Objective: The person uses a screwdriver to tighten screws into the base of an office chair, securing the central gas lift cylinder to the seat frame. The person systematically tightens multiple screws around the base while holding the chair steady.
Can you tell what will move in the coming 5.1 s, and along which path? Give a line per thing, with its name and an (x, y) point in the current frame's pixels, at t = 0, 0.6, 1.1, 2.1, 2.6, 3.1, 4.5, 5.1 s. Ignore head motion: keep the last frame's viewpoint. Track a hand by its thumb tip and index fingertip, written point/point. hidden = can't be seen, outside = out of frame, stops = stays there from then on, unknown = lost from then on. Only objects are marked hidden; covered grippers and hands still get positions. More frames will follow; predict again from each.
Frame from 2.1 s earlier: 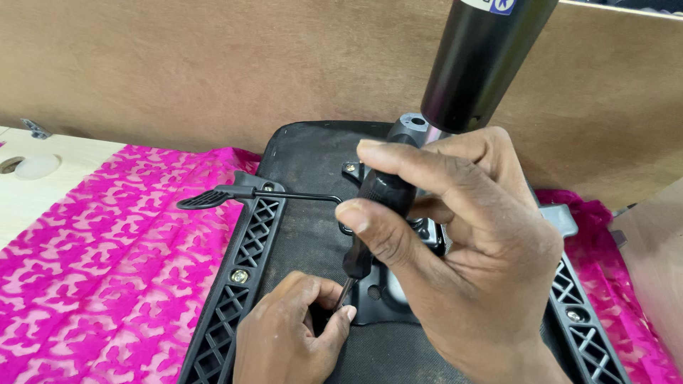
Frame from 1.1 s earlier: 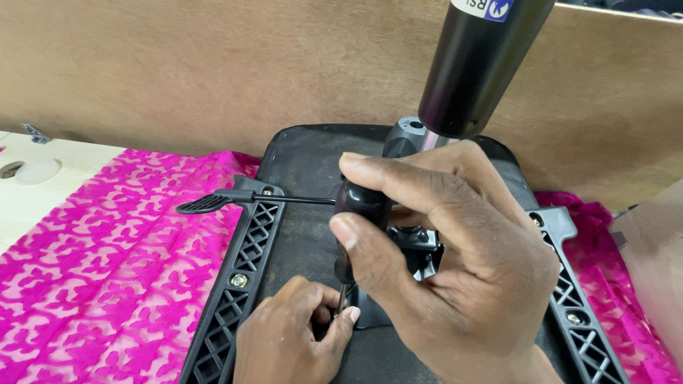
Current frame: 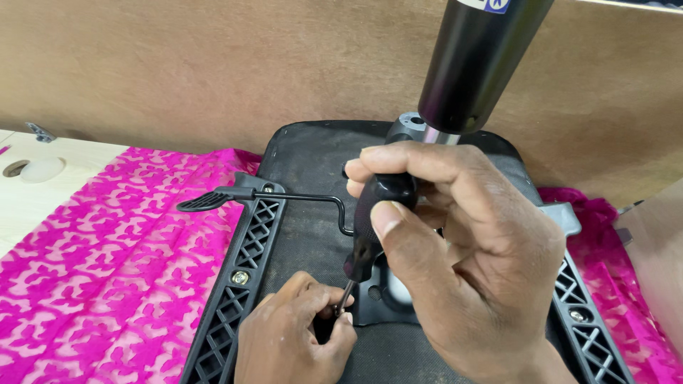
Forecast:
black-handled screwdriver: (371, 226) (356, 223) (372, 217) (380, 219) (375, 216) (371, 218) (351, 228) (364, 218)
right hand: (374, 195)/(379, 160) (328, 223)/(364, 158) (342, 214)/(382, 158) (366, 197)/(388, 147) (354, 196)/(381, 129) (353, 205)/(385, 134) (339, 221)/(360, 163) (372, 194)/(375, 141)

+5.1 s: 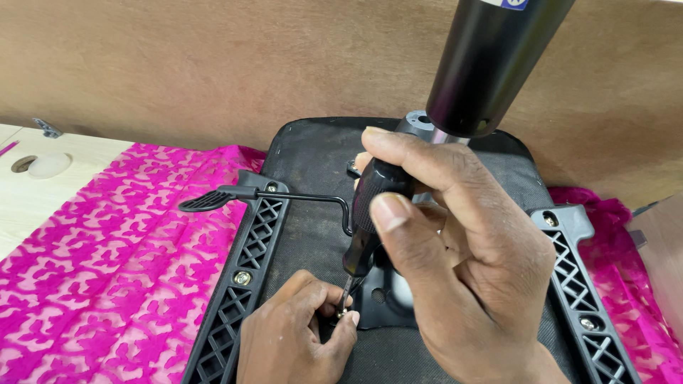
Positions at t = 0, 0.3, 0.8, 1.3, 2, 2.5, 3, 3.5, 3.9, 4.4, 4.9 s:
black-handled screwdriver: (369, 221) (373, 221) (378, 220) (382, 218) (365, 223) (365, 230) (379, 232) (392, 223) (384, 226) stops
right hand: (378, 196)/(381, 142) (363, 201)/(383, 146) (363, 185)/(383, 123) (375, 185)/(399, 124) (373, 197)/(389, 128) (366, 203)/(370, 143) (359, 205)/(376, 144) (376, 189)/(398, 139) (380, 201)/(390, 152) (366, 203)/(389, 147) (363, 213)/(391, 148)

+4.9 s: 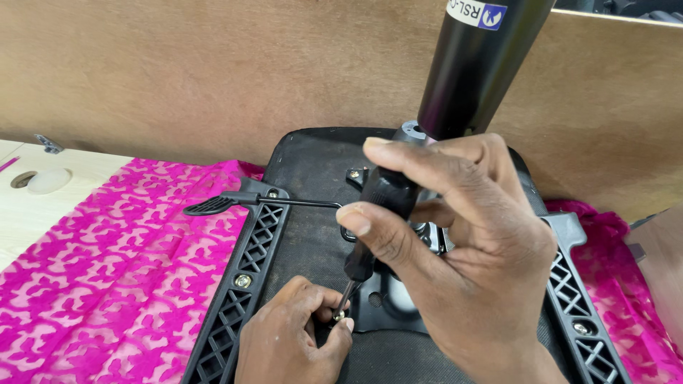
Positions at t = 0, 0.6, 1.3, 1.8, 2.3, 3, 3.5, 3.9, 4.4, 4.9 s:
black-handled screwdriver: (374, 224) (377, 218) (381, 225) (379, 224) (388, 226) (400, 226) (389, 222) (385, 219) (384, 221) (372, 223)
silver screw: (338, 315) (338, 316) (339, 315) (336, 316) (345, 322) (349, 325) (357, 324) (350, 317) (350, 318) (345, 313)
left hand: (344, 325)/(338, 314) (346, 325)/(337, 313) (349, 324)/(341, 315) (347, 320)/(337, 291) (276, 284)/(262, 266) (262, 209)/(258, 217) (214, 193)/(225, 192) (212, 191)/(219, 194) stops
right hand: (355, 209)/(381, 149) (379, 194)/(397, 132) (367, 207)/(385, 159) (359, 206)/(385, 151) (375, 201)/(399, 152) (416, 185)/(428, 144) (389, 199)/(403, 142) (405, 190)/(402, 140) (369, 208)/(389, 146) (347, 212)/(373, 156)

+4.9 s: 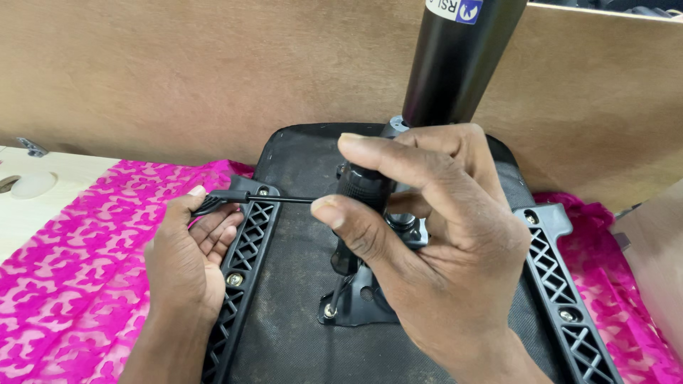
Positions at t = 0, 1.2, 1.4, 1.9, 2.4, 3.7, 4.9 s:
black-handled screwdriver: (355, 219) (369, 218) (368, 223) (393, 240) (440, 242) (419, 257) (478, 105)
silver screw: (330, 310) (329, 313) hidden hidden hidden (295, 302) (307, 294)
left hand: (194, 195)/(209, 200) (333, 329)/(330, 307) (335, 329)/(334, 314) (336, 323)/(329, 311) (321, 319)/(321, 301) (289, 308)/(290, 284) (335, 206)/(330, 183)
right hand: (330, 208)/(355, 150) (373, 182)/(389, 134) (383, 182)/(373, 152) (378, 212)/(425, 124) (422, 233)/(485, 130) (397, 254)/(444, 163) (491, 16)/(479, 25)

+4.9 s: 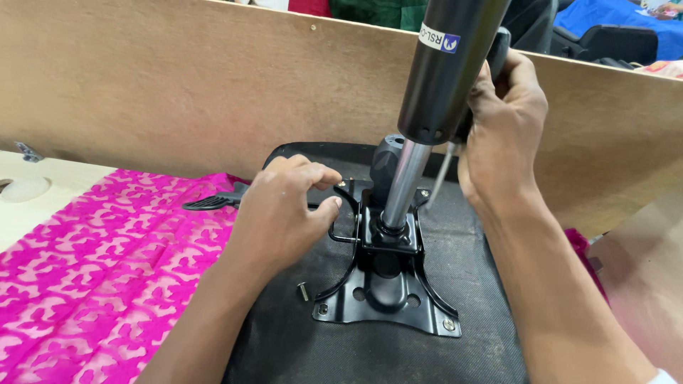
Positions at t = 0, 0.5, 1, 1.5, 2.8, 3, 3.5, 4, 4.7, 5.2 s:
black-handled screwdriver: (466, 119) (400, 64) (356, 103) (353, 103) (347, 105) (345, 104) (352, 108) (351, 110) (351, 104) (355, 103)
left hand: (336, 203)/(333, 182) (334, 170)/(327, 157) (354, 156)/(350, 162) (349, 153)/(348, 166) (354, 157)/(345, 170) (354, 158)/(346, 170) (352, 160)/(346, 171) (353, 160)/(344, 169) (354, 157)/(342, 170) (357, 156)/(345, 168)
right hand: (477, 45)/(468, 52) (412, 23)/(411, 25) (343, 81)/(363, 39) (335, 82)/(344, 40) (327, 64)/(342, 60) (328, 72)/(338, 57) (338, 54)/(351, 52) (334, 53)/(350, 48) (336, 58)/(353, 29) (352, 58)/(358, 33)

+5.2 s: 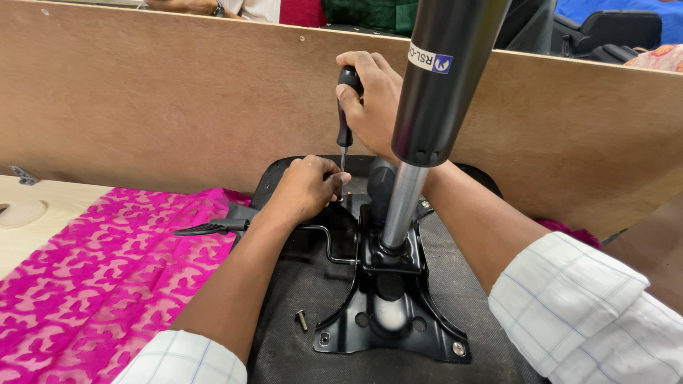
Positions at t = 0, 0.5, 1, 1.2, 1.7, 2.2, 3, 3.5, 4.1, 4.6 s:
left hand: (349, 176)/(339, 187) (326, 190)/(310, 186) (342, 211)/(311, 238) (347, 219)/(315, 234) (343, 219)/(320, 228) stops
right hand: (339, 83)/(344, 58) (341, 85)/(345, 53) (333, 84)/(341, 54) (320, 102)/(334, 63) (324, 101)/(338, 61) (326, 97)/(340, 58) (320, 94)/(336, 64) (344, 83)/(342, 60) (337, 85)/(344, 52) (337, 83)/(342, 53)

